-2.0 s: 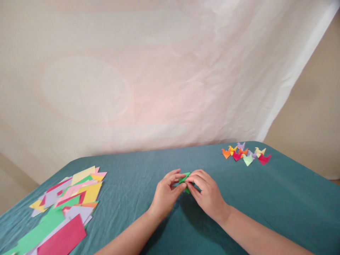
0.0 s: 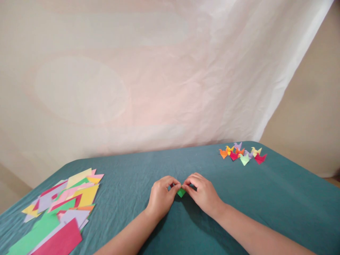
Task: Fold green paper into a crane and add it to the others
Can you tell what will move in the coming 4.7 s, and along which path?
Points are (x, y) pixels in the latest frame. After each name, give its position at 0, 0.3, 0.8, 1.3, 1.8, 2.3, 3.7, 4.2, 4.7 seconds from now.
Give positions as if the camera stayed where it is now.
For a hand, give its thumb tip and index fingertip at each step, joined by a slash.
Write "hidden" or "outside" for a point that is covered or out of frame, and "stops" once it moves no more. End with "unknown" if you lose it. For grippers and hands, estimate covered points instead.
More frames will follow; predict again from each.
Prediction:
green origami paper: (181, 191) (180, 190) (176, 181) (182, 185) (181, 186) (182, 188) (181, 188) (180, 188) (180, 190)
left hand: (179, 185)/(182, 189) (175, 185)/(179, 189) (175, 180)/(175, 182) (179, 184)/(179, 186) (175, 183)/(177, 182) (175, 182)/(176, 180) (176, 188)/(180, 184) (174, 188)/(180, 186) (179, 184)/(179, 178)
right hand: (185, 186)/(186, 190) (185, 186)/(185, 189) (189, 179)/(187, 182) (186, 184)/(187, 187) (188, 183)/(184, 180) (188, 183)/(186, 182) (188, 188)/(182, 184) (186, 187)/(183, 187) (182, 191)/(181, 196)

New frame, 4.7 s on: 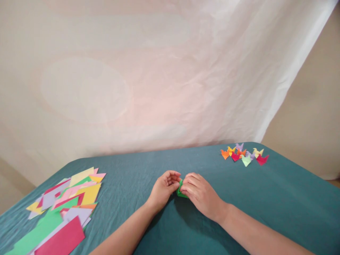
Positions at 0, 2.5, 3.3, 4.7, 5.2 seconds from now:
green origami paper: (181, 190) (173, 188) (178, 187) (189, 201) (186, 195)
left hand: (181, 184)/(180, 178) (170, 184)/(174, 184) (177, 178)/(178, 179) (184, 188)/(184, 192) (181, 182)/(181, 186)

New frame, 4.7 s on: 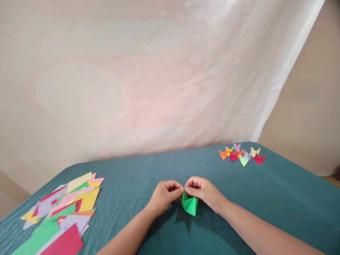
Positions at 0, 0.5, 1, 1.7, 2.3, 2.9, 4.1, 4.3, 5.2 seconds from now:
green origami paper: (189, 203) (186, 197) (181, 187) (183, 185) (181, 185) (183, 190) stops
left hand: (184, 190)/(184, 195) (180, 184)/(181, 188) (174, 181)/(176, 179) (177, 186)/(179, 187) (175, 184)/(176, 176) (179, 190)/(180, 186) (178, 193)/(181, 187) (178, 192)/(181, 187) (177, 191)/(179, 190)
right hand: (185, 190)/(187, 191) (188, 182)/(187, 185) (189, 187)/(187, 180) (191, 184)/(189, 185) (189, 182)/(190, 184) (188, 189)/(187, 187) (189, 192)/(184, 188) (189, 193)/(184, 188) (186, 193)/(184, 190)

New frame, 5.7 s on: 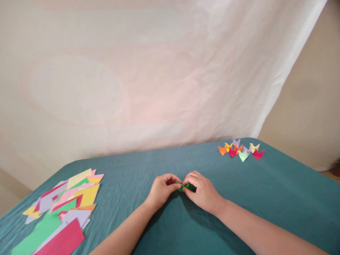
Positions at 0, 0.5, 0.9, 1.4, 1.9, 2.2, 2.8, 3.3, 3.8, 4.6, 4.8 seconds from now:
green origami paper: (183, 188) (183, 187) (179, 188) (182, 184) (181, 182) (183, 187) (176, 181) (181, 178) stops
left hand: (180, 186)/(181, 185) (180, 183)/(178, 184) (176, 177)/(175, 174) (182, 185)/(184, 180) (178, 182)/(180, 181) (181, 184)/(183, 185) (174, 177)/(173, 181) (180, 180)/(177, 178) (176, 183)/(180, 182) (175, 179)/(177, 173) (174, 180)/(177, 177)
right hand: (186, 188)/(184, 188) (186, 189)/(184, 188) (184, 188)/(183, 191) (186, 183)/(182, 185) (187, 181)/(184, 181) (186, 183)/(186, 185) (189, 178)/(187, 181) (187, 181)/(186, 175) (187, 182)/(185, 181) (189, 179)/(187, 174) (188, 180)/(186, 172)

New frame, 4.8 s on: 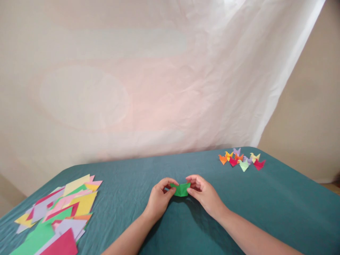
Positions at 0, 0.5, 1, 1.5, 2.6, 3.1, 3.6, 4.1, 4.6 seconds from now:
green origami paper: (181, 190) (182, 195) (182, 197) (182, 197) (181, 197) (181, 198) (181, 198) (179, 193) (183, 194)
left hand: (175, 189)/(178, 186) (178, 193)/(180, 190) (178, 198)/(180, 192) (176, 198)/(180, 192) (174, 195)/(179, 193) (174, 195)/(180, 194) (174, 194)/(179, 193) (174, 190)/(175, 183) (182, 195)/(183, 190)
right hand: (188, 190)/(187, 181) (187, 194)/(186, 194) (188, 198)/(183, 191) (189, 199)/(183, 193) (187, 195)/(182, 194) (188, 196)/(184, 196) (187, 196)/(185, 198) (185, 195)/(184, 200) (186, 194)/(180, 194)

